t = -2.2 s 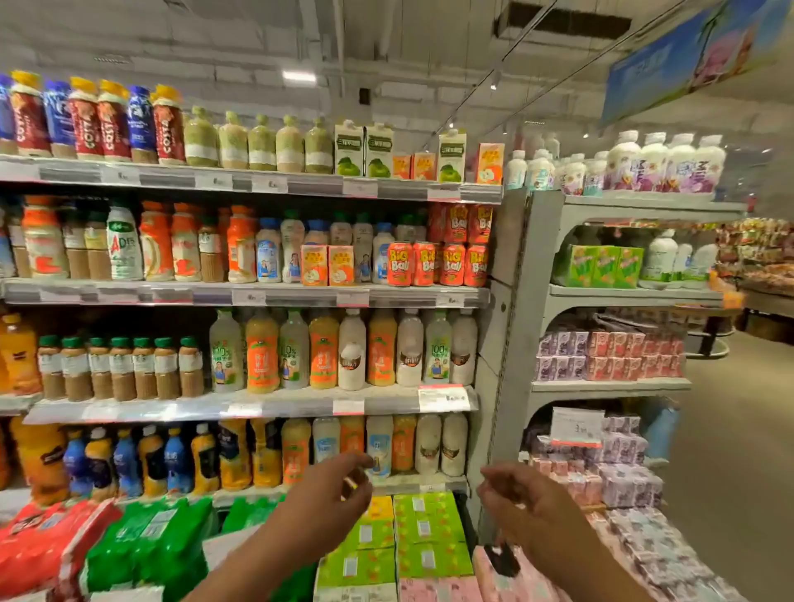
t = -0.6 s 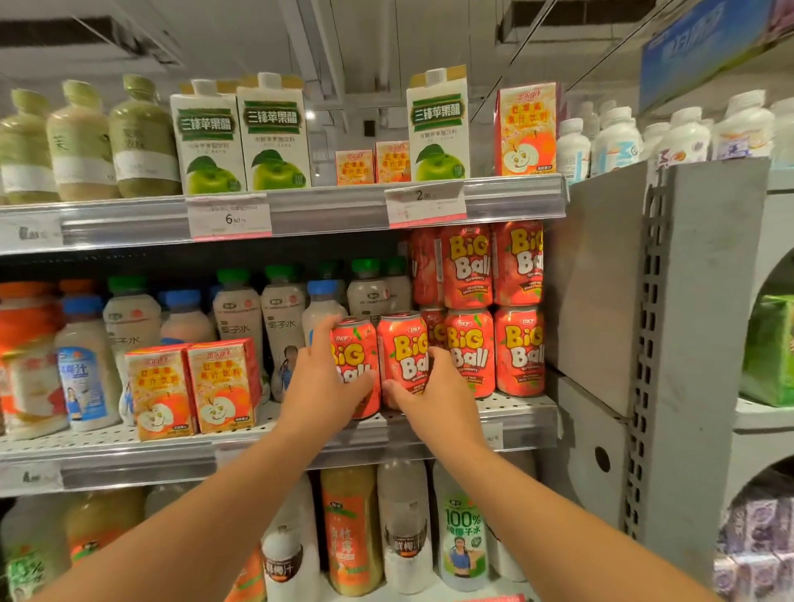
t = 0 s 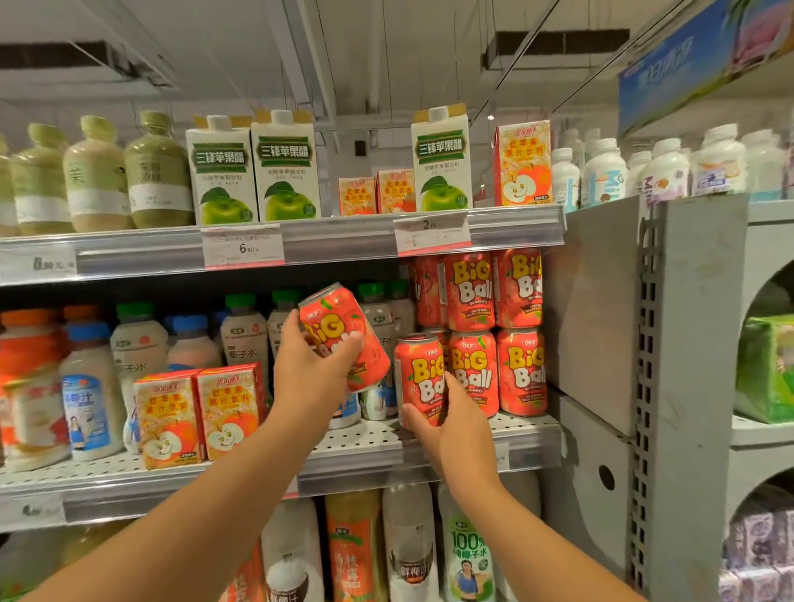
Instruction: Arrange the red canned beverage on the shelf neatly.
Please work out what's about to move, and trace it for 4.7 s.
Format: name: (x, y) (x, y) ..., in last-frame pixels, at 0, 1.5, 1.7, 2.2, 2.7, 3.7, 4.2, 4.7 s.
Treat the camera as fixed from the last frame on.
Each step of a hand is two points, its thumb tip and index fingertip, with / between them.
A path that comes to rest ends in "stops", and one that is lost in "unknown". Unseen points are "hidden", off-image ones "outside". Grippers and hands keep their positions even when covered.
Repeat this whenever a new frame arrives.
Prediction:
red Big Ball can: (345, 335) (415, 294) (419, 293) stops
white and green apple drink carton: (442, 160) (442, 160) (442, 160) (442, 160) (442, 160) (438, 157) (362, 160) (350, 163)
left hand: (357, 330)/(316, 304) (433, 312)/(407, 296) (436, 309)/(399, 287) (434, 319)/(404, 296) (413, 345)/(414, 306) (296, 322)/(326, 246) (306, 299)/(315, 226) (307, 302)/(310, 227)
right hand: (404, 400)/(447, 366) (404, 403)/(443, 373) (407, 398)/(447, 370) (407, 396)/(439, 384) (401, 397)/(443, 372) (406, 182)/(458, 147) (322, 175)/(373, 150) (315, 181)/(362, 155)

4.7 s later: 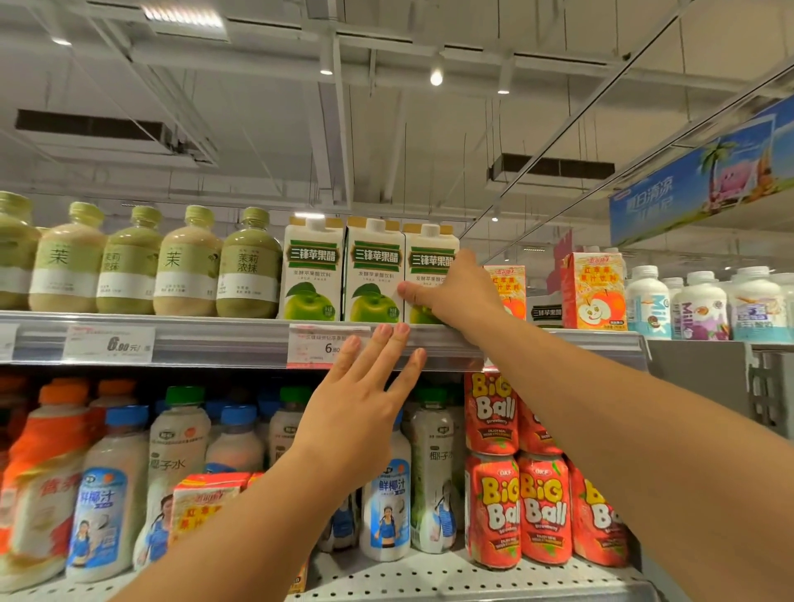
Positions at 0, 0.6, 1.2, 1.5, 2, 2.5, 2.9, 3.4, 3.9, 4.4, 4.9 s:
orange apple juice box: (299, 578) (299, 578) (299, 578) (299, 578) (292, 533) (533, 296) (532, 285) (543, 289) (554, 282) (548, 286) (545, 289)
left hand: (382, 410)/(416, 339) (381, 414)/(422, 340) (205, 419)/(249, 334) (226, 418)/(248, 334) (242, 415)/(248, 333) (392, 409)/(421, 337) (377, 426)/(402, 353) (380, 428)/(411, 347) (377, 432)/(401, 355) (377, 431)/(406, 349) (378, 427)/(409, 345)
right hand: (399, 284)/(442, 264) (431, 297)/(438, 265) (364, 438)/(376, 374) (294, 527)/(294, 460) (331, 515)/(307, 487) (546, 281)/(530, 226) (516, 271)/(523, 251) (532, 274)/(533, 264) (542, 264)/(546, 262) (531, 268)/(537, 266) (535, 273)/(537, 260)

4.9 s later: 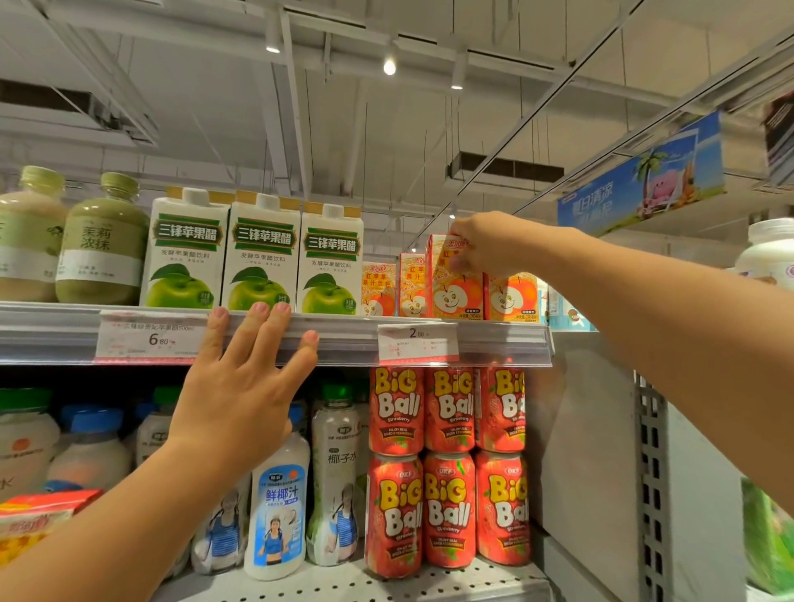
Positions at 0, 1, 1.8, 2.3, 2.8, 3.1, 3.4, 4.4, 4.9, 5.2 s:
orange apple juice box: (37, 519) (37, 519) outside (368, 209) (398, 261) (399, 273) stops
left hand: (264, 430)/(299, 337) (35, 440)/(88, 325) (57, 427)/(80, 317) (218, 397)/(236, 304) (203, 382)/(233, 302) (202, 381)/(230, 302) (199, 379)/(226, 301) (200, 384)/(228, 302) (196, 410)/(226, 311) outside/(162, 560)
right hand: (447, 262)/(452, 249) (59, 592)/(76, 535) (32, 600)/(26, 519) (402, 187)/(382, 138) (388, 238)/(393, 219) (392, 256)/(394, 242) (394, 253)/(392, 236) (432, 239)/(438, 237) (319, 427)/(314, 366) (292, 515)/(271, 456)

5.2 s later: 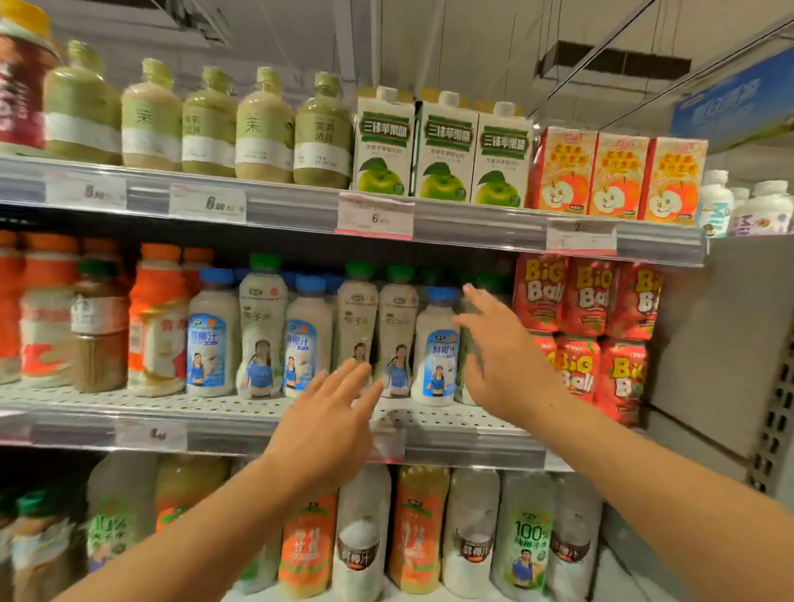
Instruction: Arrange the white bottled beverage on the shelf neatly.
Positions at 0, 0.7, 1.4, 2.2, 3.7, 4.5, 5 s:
white bottle with blue cap: (435, 348) (439, 348) (437, 349) (245, 412) (187, 425) (324, 419) (324, 423)
coconut water bottle with green cap: (262, 328) (262, 328) (262, 328) (262, 328) (287, 324) (442, 342) (439, 337)
left hand: (360, 426)/(380, 375) (324, 452)/(350, 401) (336, 457)/(353, 402) (254, 443)/(252, 393) (179, 459)/(199, 409) (340, 429)/(340, 413) (337, 438)/(339, 413)
right hand: (473, 357)/(453, 316) (430, 305)/(440, 281) (423, 308)/(434, 290) (199, 350)/(226, 318) (278, 298)/(328, 231) (424, 314)/(466, 262) (426, 381)/(457, 375)

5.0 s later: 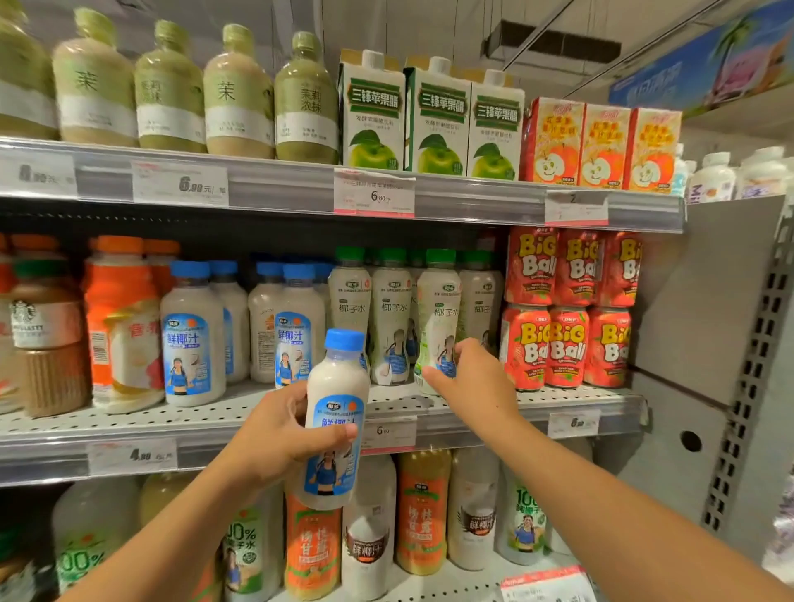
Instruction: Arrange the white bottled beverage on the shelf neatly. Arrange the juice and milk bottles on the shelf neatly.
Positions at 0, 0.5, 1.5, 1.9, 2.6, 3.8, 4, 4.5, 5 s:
white bottle with blue cap: (334, 420) (333, 421) (274, 353) (247, 343) (243, 337) (245, 329) stops
juice bottle with orange label: (164, 499) (164, 499) (164, 499) (164, 499) (164, 499) (164, 499) (164, 499) (171, 561) (146, 566)
left hand: (356, 433)/(350, 407) (354, 438)/(347, 406) (212, 443)/(202, 373) (123, 477)/(146, 424) (124, 466)/(149, 404) outside/(175, 592) outside/(192, 565) (198, 482)/(190, 476) (172, 491)/(151, 471)
right hand: (427, 365)/(456, 355) (422, 358)/(449, 357) (238, 353)/(297, 325) (209, 331)/(260, 318) (213, 378)/(260, 370) (351, 413)/(359, 393) (348, 427)/(362, 401) (340, 440)/(357, 391) (338, 440)/(357, 392)

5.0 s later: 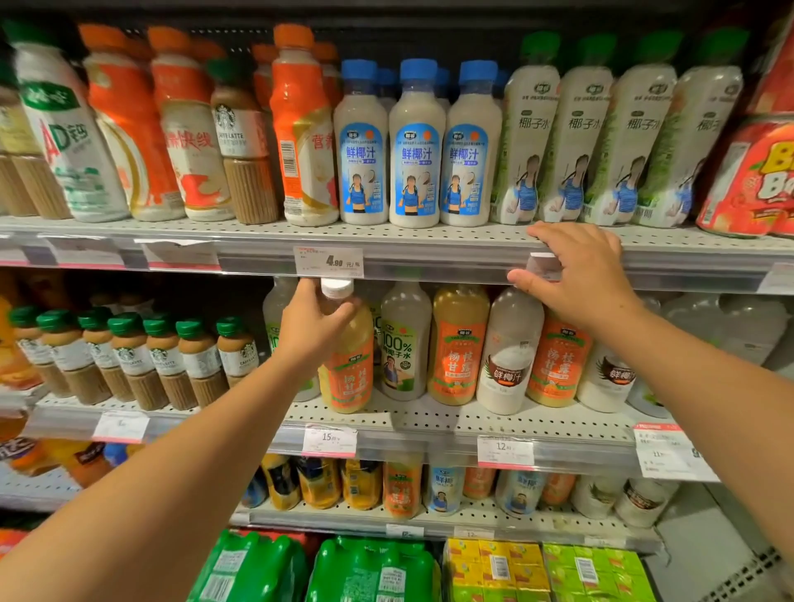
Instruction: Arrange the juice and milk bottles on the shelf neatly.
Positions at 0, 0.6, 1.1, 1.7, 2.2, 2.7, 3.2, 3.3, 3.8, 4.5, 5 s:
juice bottle with orange label: (345, 349) (375, 387) (597, 524) (701, 528) (731, 520) (725, 534) (641, 428) (606, 404) (535, 369) (536, 377) (528, 358)
white bottle with brown label: (509, 351) (509, 351) (509, 351) (509, 351) (522, 353) (547, 363) (477, 430) (447, 436) (362, 440) (395, 449) (393, 459)
left hand: (358, 297)/(337, 281) (397, 331)/(391, 315) (618, 430)/(609, 415) (587, 367)/(552, 336) (546, 306)/(539, 313) (589, 332)/(573, 317) (510, 367)/(495, 358) (479, 378)/(467, 371) (392, 389)/(381, 370) (425, 406)/(413, 382) (426, 418)/(414, 396)
right hand: (509, 269)/(527, 225) (469, 421)/(481, 352) (532, 570)/(601, 456) (643, 536)/(700, 486) (686, 542)/(734, 487) (682, 557)/(729, 492) (593, 459)/(645, 411) (558, 425)/(622, 384) (498, 378)/(561, 359) (508, 387)/(544, 350) (496, 349)/(550, 344)

